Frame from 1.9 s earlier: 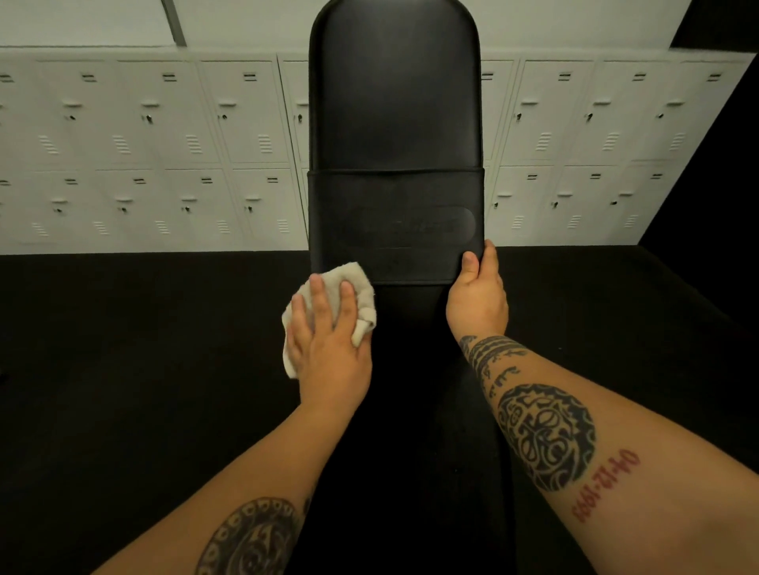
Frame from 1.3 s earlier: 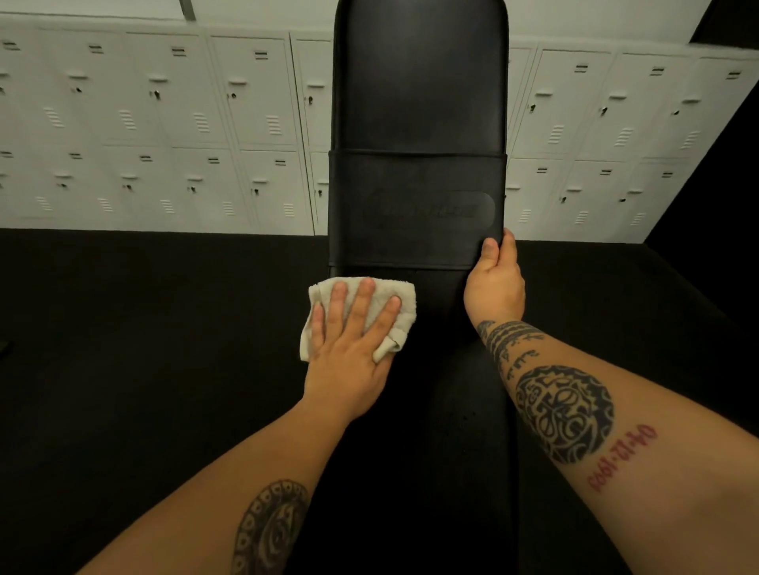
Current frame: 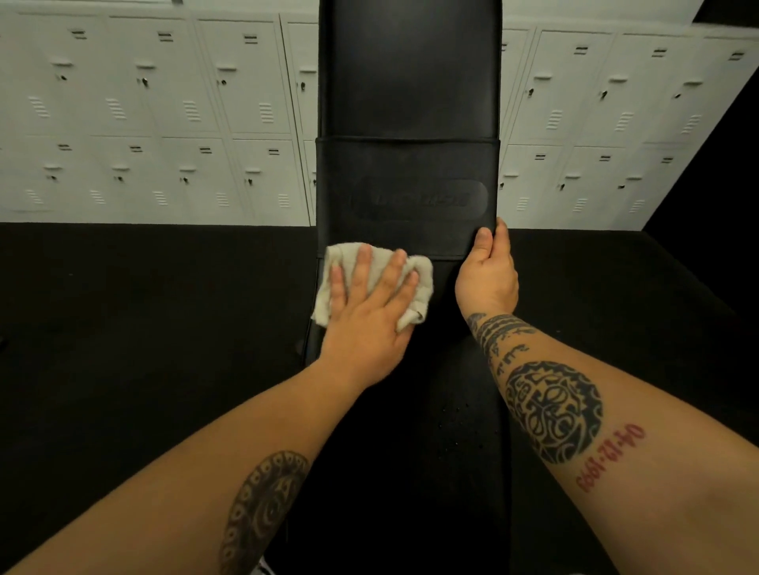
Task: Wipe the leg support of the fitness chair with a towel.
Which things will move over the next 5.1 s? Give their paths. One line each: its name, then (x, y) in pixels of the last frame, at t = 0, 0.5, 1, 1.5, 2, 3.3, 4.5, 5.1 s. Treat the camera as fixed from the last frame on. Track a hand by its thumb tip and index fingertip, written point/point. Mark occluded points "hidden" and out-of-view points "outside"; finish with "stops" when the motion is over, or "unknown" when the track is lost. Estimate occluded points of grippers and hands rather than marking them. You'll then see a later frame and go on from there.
white towel: (374, 286) (345, 283) (414, 266) (456, 291) (452, 312) (433, 299) (421, 286) (435, 281)
left hand: (410, 318)/(410, 267) (381, 310)/(379, 258) (413, 228)/(430, 226) (378, 256)/(382, 240) (396, 252)/(397, 234) (398, 229)/(389, 228) (393, 220)/(387, 222) (394, 229)/(389, 230)
right hand: (490, 230)/(505, 219) (490, 229)/(504, 220) (431, 242)/(444, 219) (460, 286)/(483, 255) (430, 315)/(446, 277) (398, 291)/(426, 255) (418, 256)/(439, 249) (419, 283)/(428, 254)

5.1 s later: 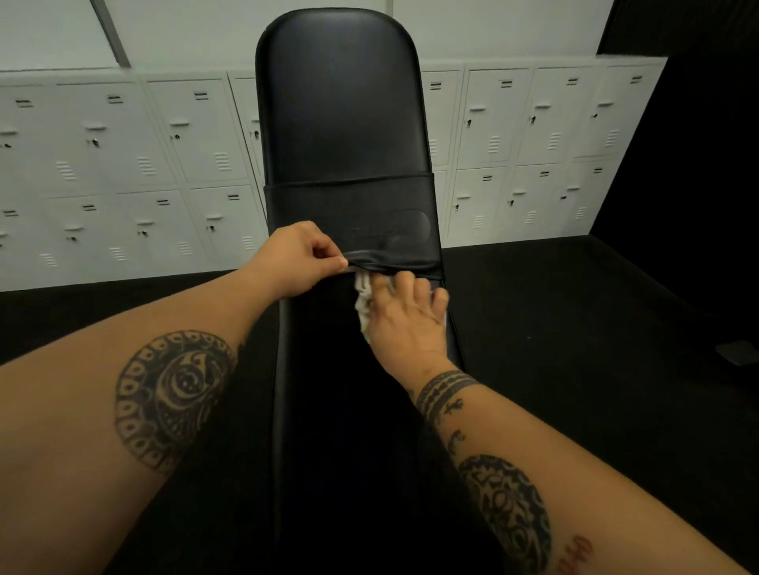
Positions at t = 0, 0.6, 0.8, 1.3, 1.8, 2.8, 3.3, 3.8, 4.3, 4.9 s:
white towel: (391, 306) (444, 360) (431, 347) (350, 321) (324, 332) (423, 339) (426, 312) (431, 314) (431, 310) (417, 310)
left hand: (345, 263)/(341, 264) (349, 269)/(346, 268) (323, 287)/(324, 275) (304, 259)/(301, 261) (308, 271)/(307, 271) (421, 273)/(426, 259) (421, 245)/(420, 240) (417, 249)/(413, 250) (411, 256)/(410, 253) (383, 238)/(384, 229)
right hand: (377, 310)/(382, 282) (449, 337)/(462, 312) (453, 308)/(452, 295) (326, 314)/(352, 284) (300, 349)/(290, 302) (407, 340)/(436, 303) (398, 317)/(411, 281) (415, 299)/(436, 270) (416, 296)/(430, 271) (388, 311)/(402, 279)

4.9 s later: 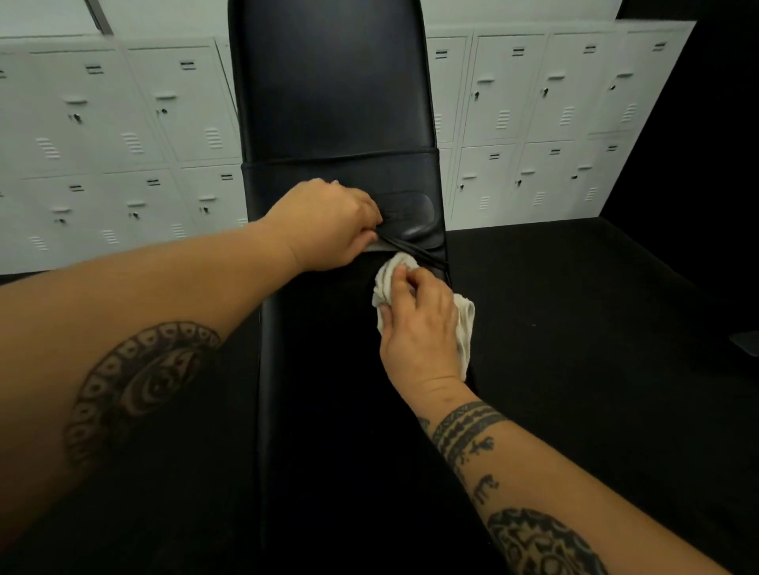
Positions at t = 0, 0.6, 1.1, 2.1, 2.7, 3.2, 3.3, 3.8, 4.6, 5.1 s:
white towel: (419, 308) (391, 300) (440, 309) (325, 332) (339, 327) (372, 358) (374, 357) (411, 299) (378, 322) (386, 353)
left hand: (379, 226)/(381, 214) (379, 229)/(379, 224) (371, 262)/(376, 257) (242, 279)/(278, 233) (342, 299)/(325, 274) (355, 357)/(360, 346) (377, 342)/(393, 329) (281, 230)/(277, 215) (266, 278)/(264, 257) (317, 318)/(303, 259)
right hand: (386, 309)/(402, 272) (378, 309)/(374, 258) (427, 318)/(447, 266) (286, 337)/(302, 295) (388, 262)/(358, 278) (400, 329)/(433, 287) (387, 339)/(418, 280) (385, 312)/(389, 273) (337, 364)/(335, 311) (365, 393)/(342, 344)

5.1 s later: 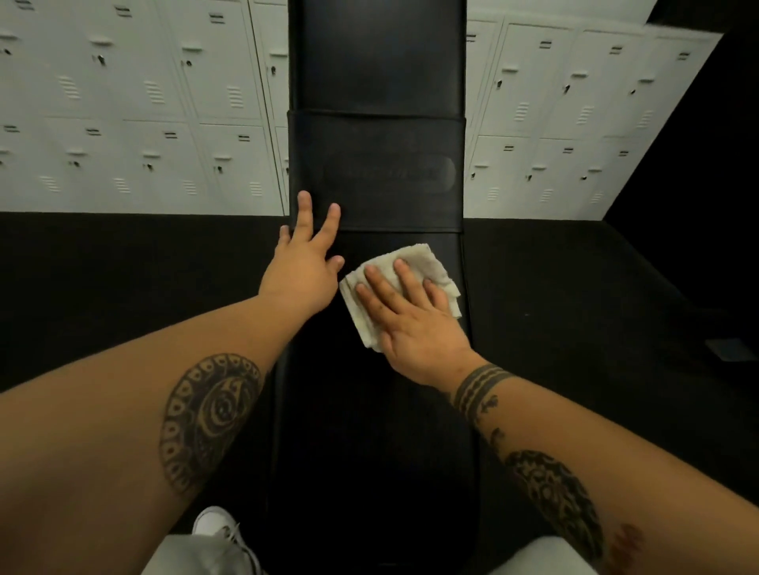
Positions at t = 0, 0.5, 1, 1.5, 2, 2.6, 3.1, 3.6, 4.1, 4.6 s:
white towel: (400, 293) (400, 282) (439, 282) (451, 332) (447, 349) (439, 294) (441, 302) (460, 322) (464, 358) (449, 318)
left hand: (341, 258)/(334, 204) (339, 258)/(331, 202) (369, 292)/(379, 235) (409, 331)/(406, 252) (409, 330)/(408, 254) (410, 323)/(406, 250) (417, 319)/(409, 250) (406, 314)/(409, 248) (407, 320)/(414, 256) (408, 322)/(432, 275)
right hand: (379, 325)/(362, 281) (365, 300)/(371, 252) (422, 300)/(451, 258) (440, 346)/(482, 307) (419, 375)/(446, 326) (419, 316)/(437, 276) (421, 322)/(442, 282) (464, 324)/(479, 300) (460, 365)/(475, 336) (439, 332)/(474, 297)

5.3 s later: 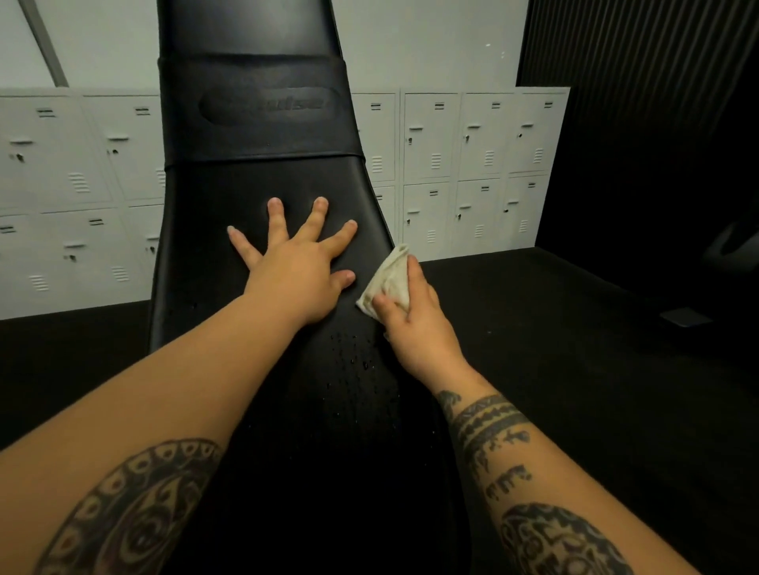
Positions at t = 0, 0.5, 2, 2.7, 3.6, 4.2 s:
white towel: (387, 283) (432, 303) (188, 262) (192, 270) (182, 335) (208, 335)
left hand: (353, 269)/(352, 215) (348, 264)/(352, 220) (216, 274)/(197, 225) (243, 275)/(223, 223) (225, 344)/(199, 289) (260, 346)/(257, 291)
right hand: (378, 292)/(411, 251) (432, 299)/(430, 302) (381, 247)/(396, 245) (383, 249)/(398, 247) (386, 251)/(401, 248) (353, 264)/(394, 252)

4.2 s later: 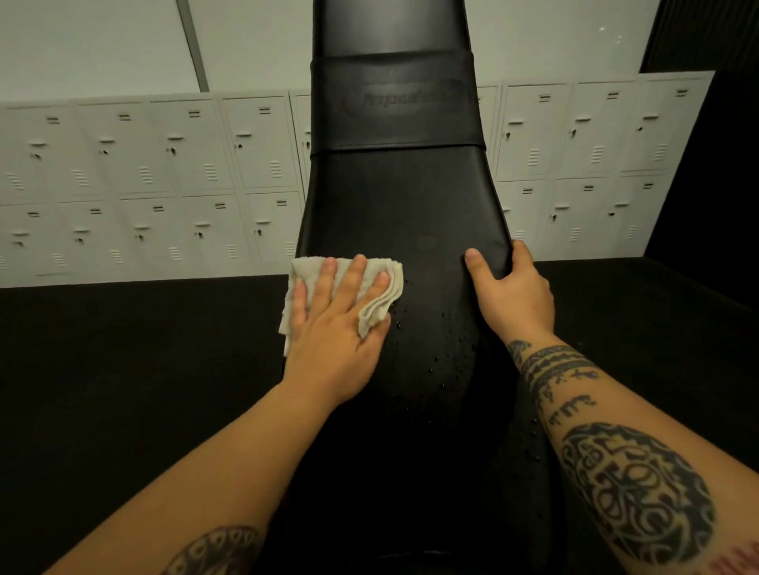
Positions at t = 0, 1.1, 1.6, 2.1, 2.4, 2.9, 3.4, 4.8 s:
white towel: (342, 299) (358, 295) (363, 284) (369, 240) (440, 288) (436, 207) (459, 224) (466, 333)
left hand: (384, 313)/(382, 266) (393, 317)/(396, 268) (410, 299)/(405, 253) (423, 247)/(407, 205) (501, 299)/(498, 256) (425, 167)/(444, 181) (381, 212)/(392, 218) (334, 283)/(289, 301)
right hand: (472, 248)/(508, 241) (489, 250)/(515, 243) (490, 249)/(514, 240) (518, 237)/(512, 238) (517, 248)/(511, 234) (434, 221)/(503, 166) (462, 259)/(471, 205) (462, 345)/(447, 321)

